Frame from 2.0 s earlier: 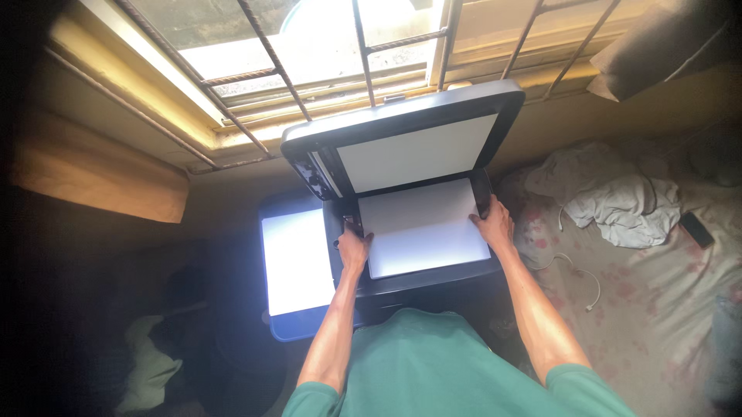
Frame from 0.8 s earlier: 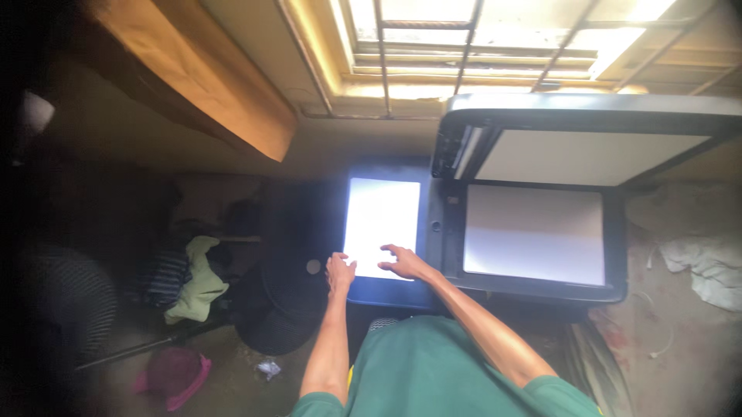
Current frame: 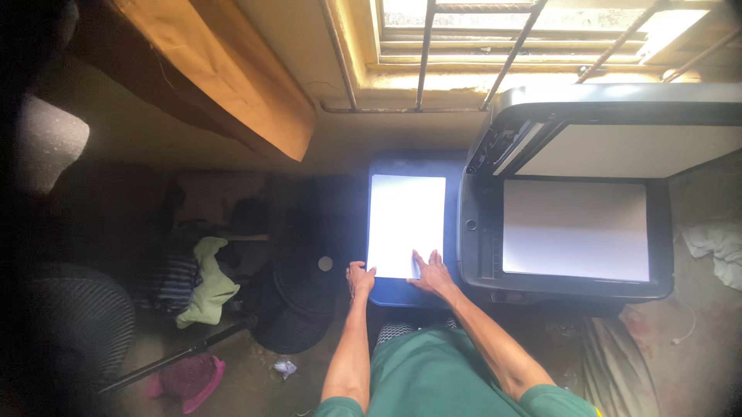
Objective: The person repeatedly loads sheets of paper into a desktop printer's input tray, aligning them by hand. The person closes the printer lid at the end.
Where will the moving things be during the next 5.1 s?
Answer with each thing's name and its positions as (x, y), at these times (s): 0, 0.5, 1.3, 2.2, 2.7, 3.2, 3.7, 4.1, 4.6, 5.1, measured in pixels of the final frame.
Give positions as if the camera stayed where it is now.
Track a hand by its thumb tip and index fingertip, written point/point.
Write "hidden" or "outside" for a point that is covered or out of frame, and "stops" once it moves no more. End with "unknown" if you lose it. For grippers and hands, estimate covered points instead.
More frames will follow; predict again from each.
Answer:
white paper sheet: (406, 226) (406, 226) (405, 224) (403, 225) (368, 224) (386, 237) (395, 238) (388, 233) (417, 253) (527, 228)
white paper sheet: hidden hidden hidden hidden hidden hidden hidden (401, 266) (424, 260) (424, 260)
left hand: (376, 267)/(360, 261) (377, 267)/(361, 262) (379, 267)/(361, 263) (369, 267)/(360, 266) (328, 239)/(326, 237) (342, 237)/(338, 241) (343, 245)/(339, 237) (359, 236)/(358, 227) (409, 224)/(420, 217) (464, 213)/(442, 197)
right hand: (406, 281)/(413, 247) (398, 288)/(406, 249) (393, 289)/(404, 249) (412, 277)/(418, 249) (413, 234)/(424, 214) (411, 223)/(420, 204) (421, 237)/(427, 221) (429, 229)/(439, 196) (484, 220)/(480, 180) (589, 230)/(582, 224)

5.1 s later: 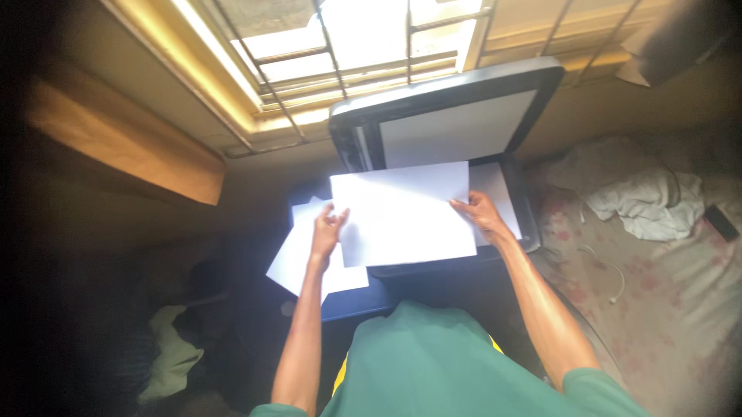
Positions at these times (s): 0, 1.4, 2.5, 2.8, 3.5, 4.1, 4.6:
white paper sheet: (403, 214) (448, 214) (446, 213) (452, 208) stops
white paper sheet: (297, 255) (297, 255) (297, 255) (297, 255) (311, 242) (311, 242) (292, 224)
left hand: (346, 213)/(334, 205) (397, 221)/(384, 218) (417, 249)/(405, 213) (392, 232)/(372, 207) (294, 254)/(277, 243) (293, 256)/(289, 250) (285, 255)/(286, 250)
right hand: (450, 203)/(449, 201) (493, 209)/(513, 191) (485, 220)/(491, 194) (420, 217)/(422, 205) (334, 264)/(345, 245) (341, 249)/(358, 244) (331, 239)/(340, 229)

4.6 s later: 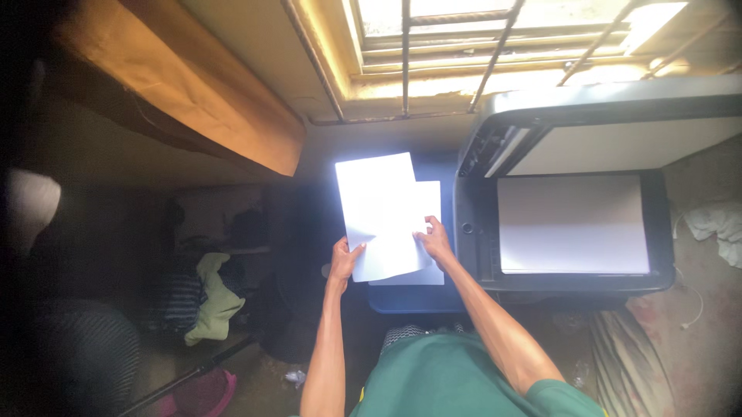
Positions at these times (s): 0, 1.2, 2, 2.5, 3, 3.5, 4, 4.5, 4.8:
white paper sheet: (384, 217) (571, 220) (559, 229) (564, 231) (560, 230) (560, 229) hidden hidden hidden
stack of white paper: hidden hidden hidden hidden hidden hidden (575, 239) (577, 228) (574, 214)
left hand: (365, 245)/(364, 239) (503, 212)/(493, 211) (491, 232)/(479, 216) (501, 238)/(489, 220) (504, 241)/(491, 222) (500, 241)/(486, 221) (526, 225)/(513, 215) (522, 226)/(513, 216) (517, 224)/(508, 219)
right hand: (413, 233)/(421, 222) (653, 208)/(651, 184) (617, 227)/(631, 217) (617, 232)/(637, 221) (607, 226)/(625, 217) (603, 219)/(624, 209) (634, 225)/(638, 223) (627, 227)/(632, 216) (627, 226)/(626, 218)

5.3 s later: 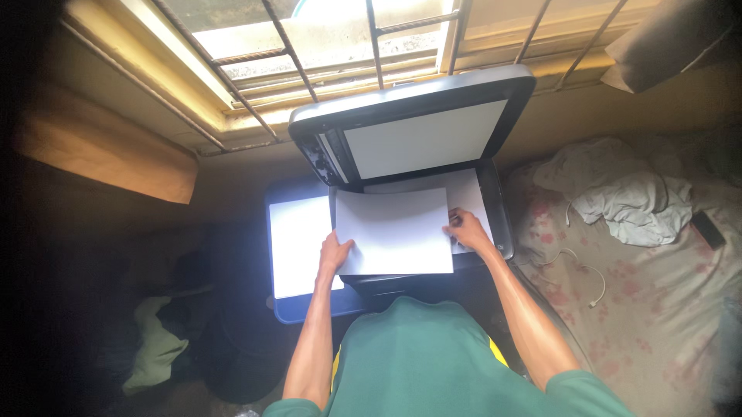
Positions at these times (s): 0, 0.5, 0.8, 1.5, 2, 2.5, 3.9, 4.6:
stack of white paper: (393, 232) (385, 235) (386, 234) (385, 236) (397, 231) (426, 225) (421, 224) (419, 222)
left hand: (351, 242)/(345, 233) (343, 244)/(336, 235) (343, 243)/(337, 235) (343, 246)/(338, 236) (349, 245)/(347, 236) (386, 239)/(376, 226) (384, 238)/(376, 229) (380, 237)/(372, 230)
right hand: (444, 228)/(448, 218) (463, 199)/(477, 182) (464, 200)/(480, 178) (460, 188)/(481, 173) (464, 196)/(474, 182) (462, 217)/(466, 201) (460, 217)/(475, 197) (462, 207)/(475, 191)

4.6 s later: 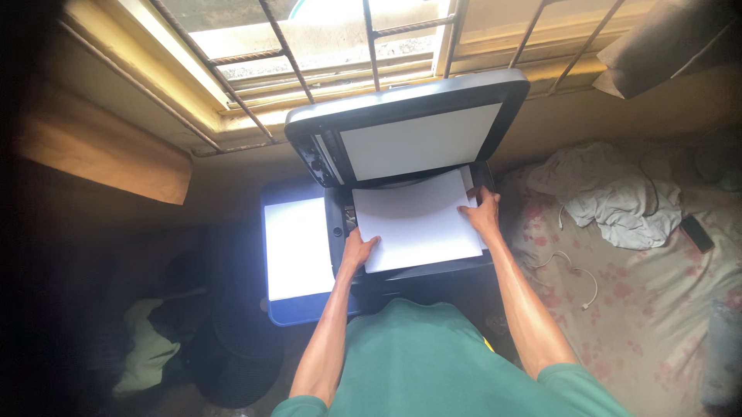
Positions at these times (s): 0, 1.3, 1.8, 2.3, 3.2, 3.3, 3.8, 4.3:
stack of white paper: (416, 224) (428, 215) (422, 233) (421, 229) (423, 225) (424, 227) (429, 234) (433, 218)
left hand: (377, 238)/(369, 231) (385, 225)/(381, 213) (388, 241)/(375, 228) (386, 240)/(373, 226) (387, 239)/(374, 226) (386, 239)/(374, 225) (385, 238)/(379, 224) (384, 217)/(376, 207)
right hand: (459, 209)/(472, 193) (464, 217)/(466, 205) (456, 221)/(470, 207) (454, 216)/(464, 203) (459, 211)/(473, 192) (459, 211)/(474, 193) (480, 221)/(480, 216) (473, 203)/(474, 200)

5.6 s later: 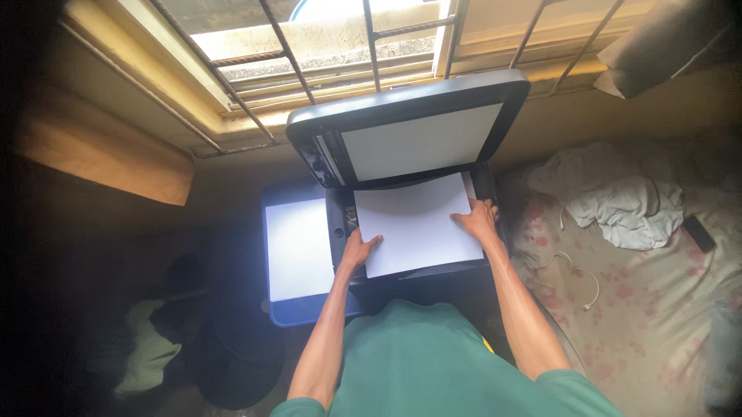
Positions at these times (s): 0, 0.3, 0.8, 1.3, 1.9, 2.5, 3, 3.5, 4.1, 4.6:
stack of white paper: (416, 227) (417, 228) (417, 225) (419, 225) (429, 214) (428, 215) (429, 205) stops
left hand: (381, 237)/(372, 231) (381, 238)/(372, 231) (381, 236)/(371, 230) (382, 238)/(374, 231) (383, 225)/(375, 214) (383, 219)/(375, 212) (384, 219)/(375, 213) (379, 218)/(378, 212) stops
right hand: (451, 218)/(465, 201) (452, 219)/(465, 201) (454, 215)/(467, 198) (455, 214)/(472, 196) (477, 216)/(483, 204) (473, 200)/(464, 202) (465, 205)/(469, 198) (463, 208)/(467, 198) (465, 210)/(468, 201) (466, 213)/(468, 205)

